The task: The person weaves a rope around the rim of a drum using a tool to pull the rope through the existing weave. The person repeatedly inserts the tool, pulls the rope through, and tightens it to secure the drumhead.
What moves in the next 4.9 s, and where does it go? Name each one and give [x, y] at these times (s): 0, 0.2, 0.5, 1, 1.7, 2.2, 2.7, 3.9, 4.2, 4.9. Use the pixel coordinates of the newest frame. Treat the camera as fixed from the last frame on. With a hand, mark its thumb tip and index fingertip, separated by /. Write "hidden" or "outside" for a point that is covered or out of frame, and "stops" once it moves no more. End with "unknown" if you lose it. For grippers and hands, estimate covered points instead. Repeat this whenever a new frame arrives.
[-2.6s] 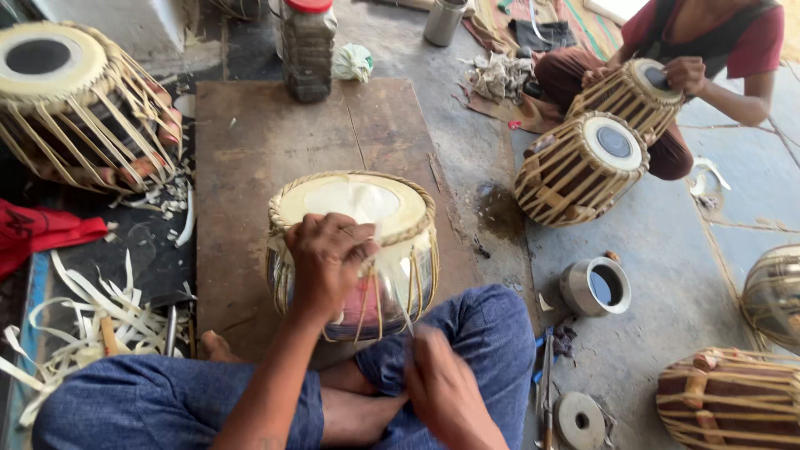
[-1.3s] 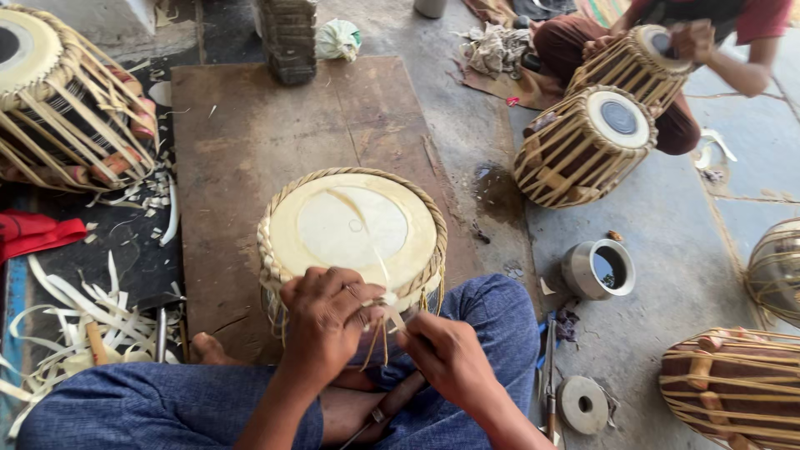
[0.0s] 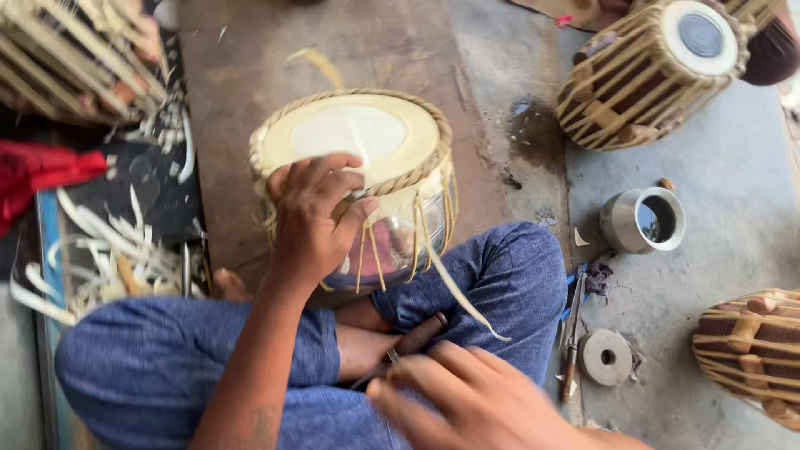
drum with plain cream head and braided rim: [352, 181] [354, 188] [355, 188] [353, 185] [361, 186] [367, 201] [361, 202] [372, 206] stops
awl with dark wooden handle: [416, 339] [402, 358] [451, 303] [453, 271] [444, 293] [417, 328] [409, 335] stops
pale rawhide lacing strip: [341, 98] [341, 98] [341, 98] [341, 98] [341, 98] [341, 98] [401, 307] [365, 267] [359, 256] [366, 252]
left hand: [378, 206]/[364, 190] [381, 210]/[360, 186] [382, 211]/[359, 188] [396, 214]/[363, 188] [412, 223]/[383, 198] [403, 265]/[395, 256] [392, 281]/[400, 276] [413, 289]/[409, 273] [410, 277]/[395, 266] [415, 281]/[395, 278]
right hand: [409, 408]/[398, 378] [413, 362]/[399, 342] [449, 334]/[447, 289] [451, 292]/[451, 250] [439, 304]/[455, 259] [428, 322]/[425, 299] [472, 304]/[451, 325] [431, 294]/[418, 270] [451, 276]/[464, 242] [423, 281]/[425, 256]

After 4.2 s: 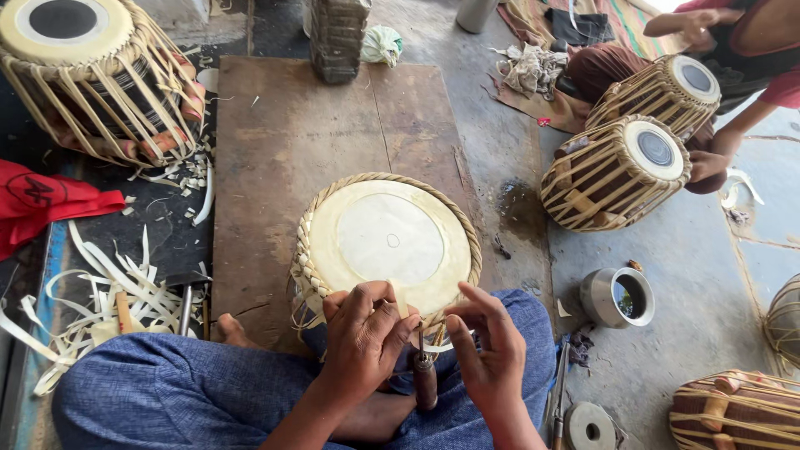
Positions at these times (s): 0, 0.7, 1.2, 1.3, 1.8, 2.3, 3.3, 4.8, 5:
drum with plain cream head and braided rim: [389, 256] [384, 256] [384, 246] [377, 236] [359, 229] [378, 248] [382, 249] [372, 283] [377, 286]
awl with dark wooden handle: [425, 378] [425, 378] [421, 353] [407, 350] [431, 416] [418, 384] [404, 388] [569, 277] [452, 269]
pale rawhide lacing strip: [399, 299] [404, 297] [406, 273] [401, 249] [405, 403] [428, 309] [436, 372] [398, 390] [398, 390]
left hand: [417, 321]/[404, 310] [422, 324]/[403, 321] [423, 307]/[410, 296] [414, 282]/[405, 268] [382, 217]/[378, 207] [412, 316]/[411, 290] [409, 328]/[414, 306] [369, 349]/[368, 330] [372, 354]/[368, 331]
right hand: [452, 321]/[465, 290] [427, 325]/[431, 302] [417, 364]/[437, 349] [404, 375]/[415, 343] [426, 402]/[417, 380] [420, 329]/[432, 329] [420, 396]/[419, 369] [616, 239]/[618, 226] [494, 241]/[496, 232]

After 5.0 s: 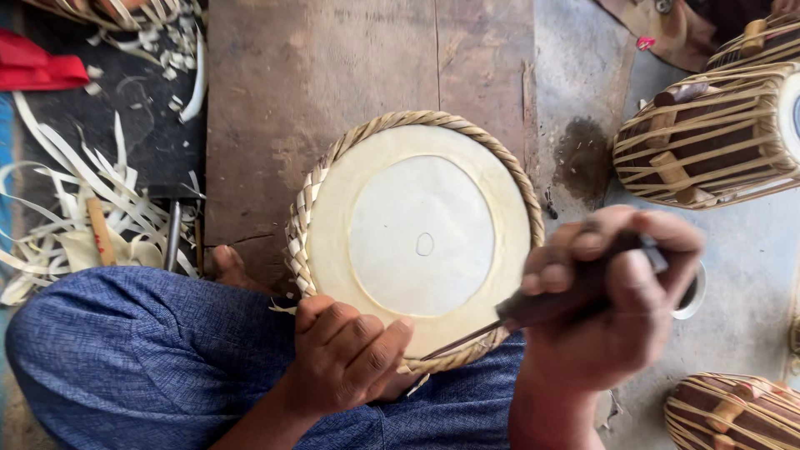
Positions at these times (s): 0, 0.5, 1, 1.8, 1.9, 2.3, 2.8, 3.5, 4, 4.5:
drum with plain cream head and braided rim: [416, 244] [413, 243] [408, 251] [433, 246] stops
awl with dark wooden handle: [562, 294] [439, 286] [439, 332] [453, 301] stops
pale rawhide lacing strip: [419, 382] [419, 382] [419, 382] [419, 382] [419, 382] [419, 382] [419, 382] [440, 374] [450, 383] [443, 373]
pale rawhide lacing strip: hidden hidden hidden [419, 391] [399, 372] [386, 388] [398, 404] stops
left hand: [407, 344]/[408, 321] [388, 321]/[398, 295] [390, 359]/[383, 343] [396, 410]/[402, 383] [390, 386]/[399, 366] [392, 380]/[374, 362] [382, 368]/[395, 370] [391, 374]/[392, 364] [374, 360]/[370, 353] [377, 365]/[371, 360]
right hand: [642, 269]/[644, 252] [516, 252]/[477, 255] [497, 254]/[447, 260] [408, 412]/[415, 376] [395, 398]/[402, 370] [380, 408]/[386, 403] [430, 407]/[433, 404] [438, 399]/[448, 370] [454, 396]/[459, 381] [444, 399]/[446, 385]

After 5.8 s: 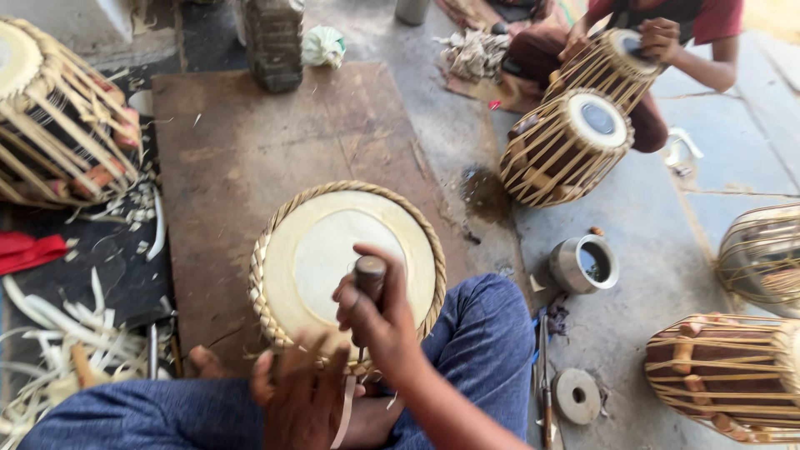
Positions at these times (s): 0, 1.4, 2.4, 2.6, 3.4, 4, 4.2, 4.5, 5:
drum with plain cream head and braided rim: [348, 275] [341, 280] [338, 288] [341, 290] [341, 285] [346, 290] stops
awl with dark wooden handle: [366, 294] [507, 286] [595, 286] [464, 284] [344, 315] [357, 322] stops
pale rawhide lacing strip: [392, 400] [392, 400] [392, 400] [392, 400] [392, 400] [392, 400] [367, 441] [368, 414] [349, 427]
pale rawhide lacing strip: [345, 413] [417, 294] [389, 262] stops
left hand: [347, 378]/[336, 358] [368, 345]/[352, 350] [361, 347]/[345, 351] [360, 348]/[350, 352] [358, 345]/[350, 337] [333, 404]/[326, 406] [366, 412]/[363, 415] [363, 415]/[367, 414] [362, 440]/[370, 426]
right hand: [345, 299]/[357, 256] [485, 303]/[489, 259] [614, 251]/[596, 260] [471, 262]/[484, 242] [336, 283]/[346, 311] [400, 409]/[397, 404] outside [389, 437]/[389, 438] [364, 448]/[370, 431]

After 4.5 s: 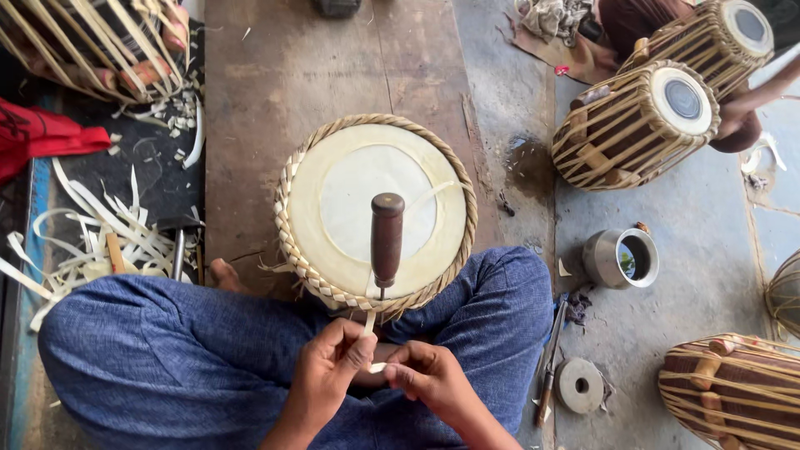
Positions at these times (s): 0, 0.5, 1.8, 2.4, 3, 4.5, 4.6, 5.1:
drum with plain cream head and braided rim: [376, 217] [376, 217] [376, 217] [375, 220] [373, 219] [368, 214] [365, 212] [358, 210]
awl with dark wooden handle: [386, 241] [386, 241] [386, 241] [383, 246] [402, 289] [488, 269] [480, 264] [492, 327]
pale rawhide lacing strip: [371, 344] [350, 350] [367, 340] [427, 251] stops
left hand: [366, 344]/[370, 345] [362, 369]/[371, 358] [370, 334]/[370, 323] [367, 321]/[361, 294] [375, 312]/[368, 292] [415, 334]/[404, 304] [413, 333]/[404, 302] [409, 328]/[396, 309]
right hand: [388, 370]/[388, 372] [363, 373]/[371, 359] [396, 317]/[407, 309] [376, 236]/[385, 203] [395, 298]/[403, 248] [533, 274]/[554, 244] [527, 274]/[550, 246] [509, 362]/[499, 329]

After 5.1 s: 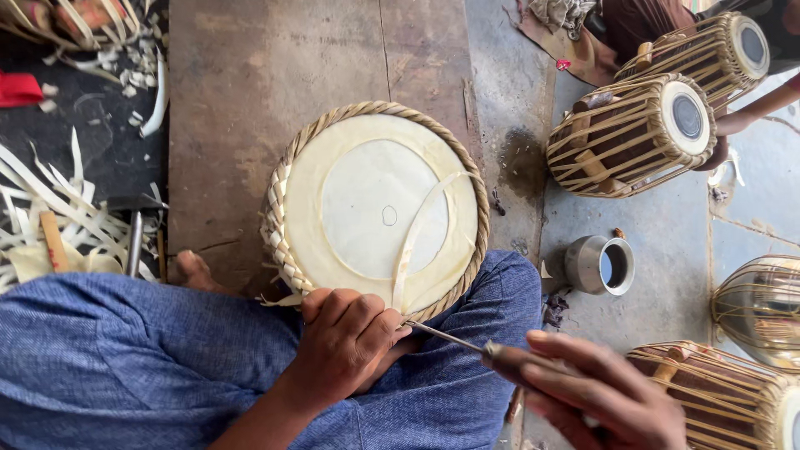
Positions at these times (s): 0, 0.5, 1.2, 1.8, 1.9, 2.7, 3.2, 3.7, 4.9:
drum with plain cream head and braided rim: [376, 215] [374, 213] [400, 237] [400, 237] [400, 237] [397, 239] [397, 236] stops
awl with dark wooden handle: [525, 369] [471, 389] [447, 419] outside outside [433, 411] [429, 408] [418, 399] [418, 383]
pale rawhide lacing strip: [415, 222] [415, 222] [401, 293] [441, 356] [424, 355] [386, 265] [387, 269] [403, 277] [410, 280]
left hand: [411, 342]/[402, 323] [409, 339]/[398, 320] [419, 296]/[412, 285] [424, 372]/[405, 356] [439, 400]/[422, 377] [376, 309]/[353, 313] [376, 311]/[356, 313] [381, 308]/[365, 306] [393, 320]/[379, 312]
right hand: [526, 396]/[524, 365] [462, 408]/[458, 361] [468, 379]/[441, 363] [453, 406]/[449, 393] [449, 401]/[442, 379] [409, 403]/[393, 350] [409, 400]/[390, 352] [392, 405]/[400, 351] [408, 396]/[389, 381]

